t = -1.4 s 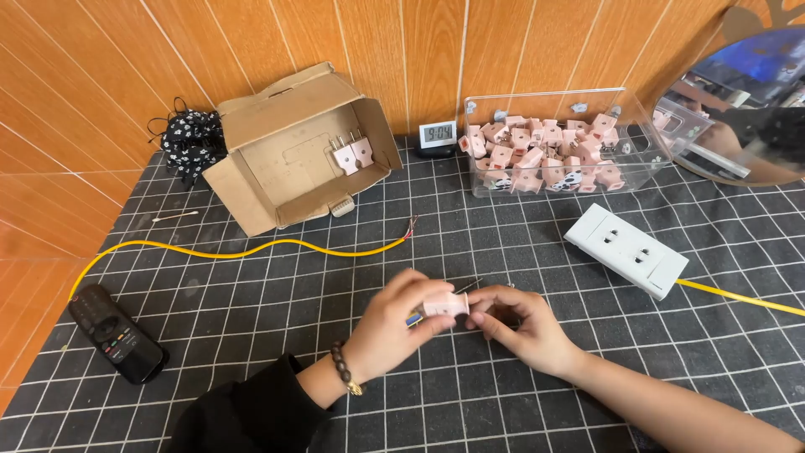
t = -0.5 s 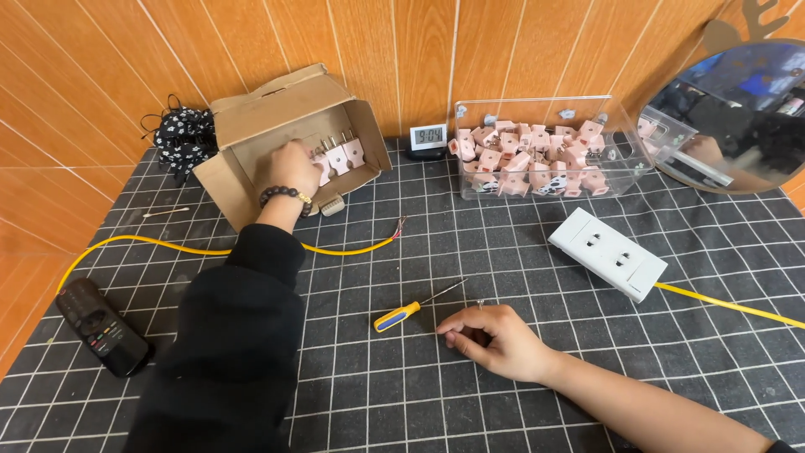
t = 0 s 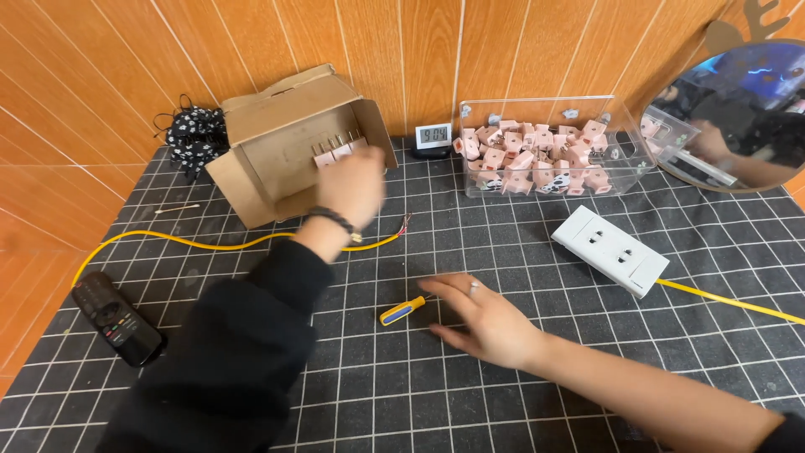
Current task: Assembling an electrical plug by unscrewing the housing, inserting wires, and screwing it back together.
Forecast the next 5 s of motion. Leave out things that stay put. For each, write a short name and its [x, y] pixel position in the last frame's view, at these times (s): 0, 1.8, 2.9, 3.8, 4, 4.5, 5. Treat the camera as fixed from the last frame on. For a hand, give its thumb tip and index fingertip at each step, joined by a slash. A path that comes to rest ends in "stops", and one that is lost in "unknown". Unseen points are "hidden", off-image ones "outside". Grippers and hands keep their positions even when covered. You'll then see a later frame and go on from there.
yellow and blue screwdriver: [418, 302] [418, 302] [439, 270] [438, 285] [437, 288] [424, 296] [439, 286]
pink plug housing: hidden [474, 150] [518, 268] [508, 271] [508, 272] [494, 293] [512, 268]
left hand: [369, 175]/[372, 170] [532, 402]/[555, 390] [440, 282]/[442, 257] [428, 285]/[447, 279] [429, 287]/[450, 281] [414, 272]/[424, 282] [435, 299]/[438, 278]
right hand: [432, 324]/[419, 285] [474, 168]/[478, 153] [531, 268]/[494, 259] [520, 267]/[484, 257] [517, 273]/[487, 261] [493, 313]/[481, 286] [525, 269]/[494, 253]

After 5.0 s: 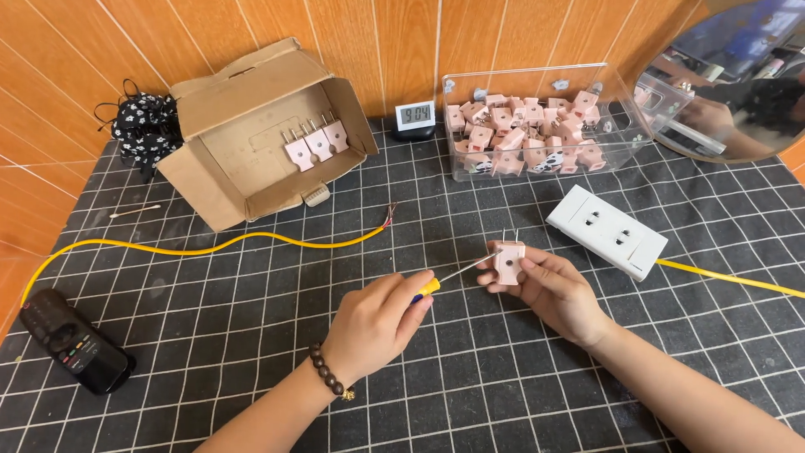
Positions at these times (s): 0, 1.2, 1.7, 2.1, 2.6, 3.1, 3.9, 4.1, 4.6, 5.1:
yellow and blue screwdriver: [431, 286] [429, 308] [433, 290] [432, 285] stops
pink plug housing: [508, 262] [507, 279] [514, 268] [514, 268] [511, 267] [506, 269] stops
left hand: [428, 301]/[430, 278] [429, 295]/[436, 319] [425, 295]/[440, 282] [420, 294]/[436, 278] [418, 286]/[433, 278] [406, 272]/[422, 280] [407, 274]/[418, 283] [420, 285]/[431, 269] [415, 278]/[423, 281] [429, 295]/[434, 274]
right hand: [523, 263]/[488, 246] [500, 309]/[489, 262] [509, 294]/[499, 255] [507, 291]/[500, 253] [505, 292]/[497, 251] [496, 291]/[492, 248] [493, 292]/[487, 252] [495, 285]/[490, 249] [491, 289]/[485, 255] [492, 286]/[486, 256]

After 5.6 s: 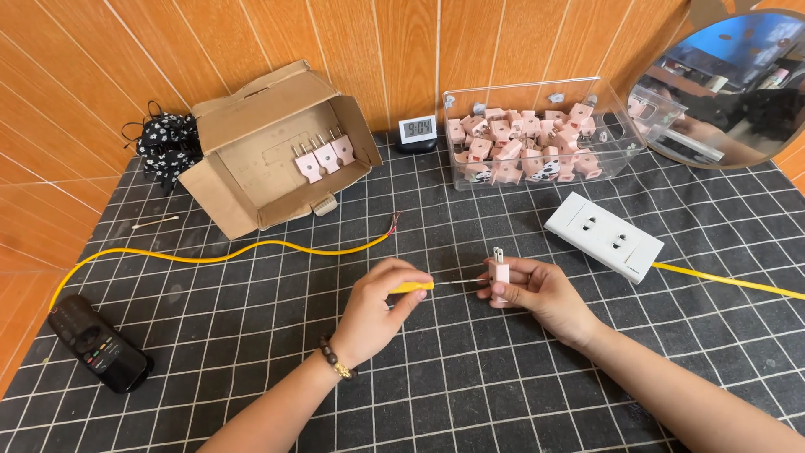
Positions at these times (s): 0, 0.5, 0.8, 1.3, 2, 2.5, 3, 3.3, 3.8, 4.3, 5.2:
pink plug housing: [499, 276] [498, 277] [499, 276] [497, 277] [499, 275] [509, 270] [496, 270] [503, 274] [504, 277] [538, 242] [519, 242]
metal plug prong: hidden hidden hidden hidden hidden hidden hidden [501, 258] [485, 283] stops
metal plug prong: hidden hidden hidden hidden hidden hidden hidden [491, 257] [485, 298] stops
left hand: [421, 290]/[430, 278] [418, 281]/[425, 287] [422, 287]/[432, 277] [418, 281]/[424, 285] [421, 292]/[428, 266] [416, 286]/[425, 288] [413, 282]/[419, 282] [414, 284]/[421, 282] [411, 279]/[414, 277] stops
right hand: [490, 289]/[485, 262] [490, 289]/[484, 263] [489, 289]/[483, 263] [488, 290]/[482, 263] [488, 288]/[483, 262] [496, 279]/[498, 261] [488, 282]/[482, 261] [497, 290]/[484, 258] [513, 278]/[495, 262] [522, 251]/[526, 234] [518, 243]/[532, 233]

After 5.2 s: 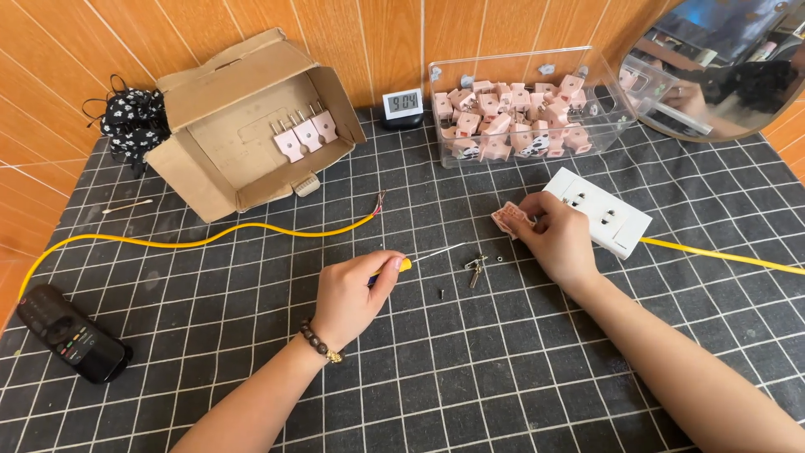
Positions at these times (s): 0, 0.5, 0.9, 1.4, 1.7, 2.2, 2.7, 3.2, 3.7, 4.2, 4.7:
yellow and blue screwdriver: [404, 264] [404, 264] [400, 262] [401, 260] [413, 265] [420, 268] [419, 274] [425, 270] [422, 278] [420, 272] [418, 272]
metal plug prong: [474, 262] [474, 262] [474, 263] [493, 254] [505, 246] [506, 250] [501, 252] [501, 251] [502, 252] [497, 250] [495, 251]
left hand: [398, 261]/[401, 260] [397, 261]/[402, 260] [394, 257]/[399, 256] [391, 252]/[402, 250] [404, 269]/[412, 256] [414, 277]/[423, 260] [410, 282]/[425, 275] [409, 280]/[430, 277] [410, 273]/[425, 266] [419, 278]/[428, 258] [404, 263]/[417, 261]
right hand: [508, 220]/[522, 210] [513, 236]/[516, 222] [493, 256]/[486, 252] [499, 251]/[494, 241] [509, 245]/[500, 233] [510, 257]/[504, 249] [501, 252]/[496, 247] [503, 252]/[496, 247] [500, 256]/[498, 249] [496, 251]/[494, 247] [493, 252]/[491, 248]

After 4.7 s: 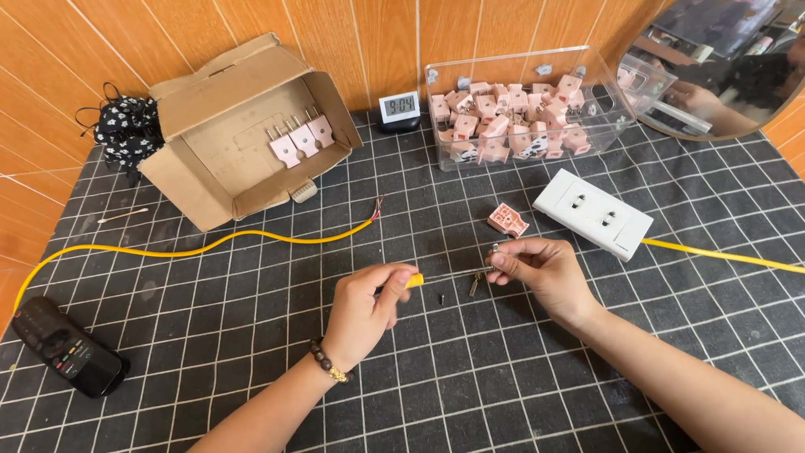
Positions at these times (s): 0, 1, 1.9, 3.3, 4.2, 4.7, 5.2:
metal plug prong: [474, 284] [474, 284] [474, 284] [492, 259] stops
left hand: [401, 271]/[414, 269] [413, 285]/[418, 271] [407, 275]/[416, 269] [399, 273]/[406, 267] [414, 285]/[426, 277] [411, 283]/[420, 269] [399, 273]/[412, 278]

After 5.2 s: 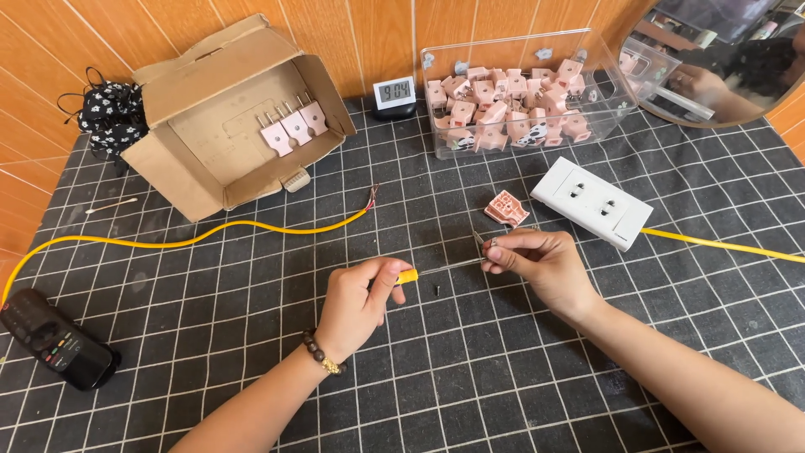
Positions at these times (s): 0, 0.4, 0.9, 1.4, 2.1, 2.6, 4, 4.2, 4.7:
yellow and blue screwdriver: [409, 276] [411, 274] [412, 271] [390, 250] [394, 263] stops
metal plug prong: [491, 250] [491, 249] [492, 248] [488, 250] [482, 259] hidden [480, 285] stops
yellow electrical cable: [187, 242] [187, 242] [187, 242] [187, 242] [186, 255] [219, 282] stops
left hand: [393, 264]/[407, 269] [400, 266]/[411, 263] [408, 275]/[418, 261] [390, 255]/[392, 242] [362, 250]/[361, 236] [405, 283]/[425, 265] [413, 301]/[440, 294] stops
right hand: [487, 252]/[485, 244] [488, 251]/[485, 245] [488, 251]/[485, 245] [484, 252]/[479, 244] [476, 268]/[472, 258] [468, 282]/[463, 266] [480, 290]/[479, 296] [482, 280]/[474, 286] [482, 288]/[473, 292]

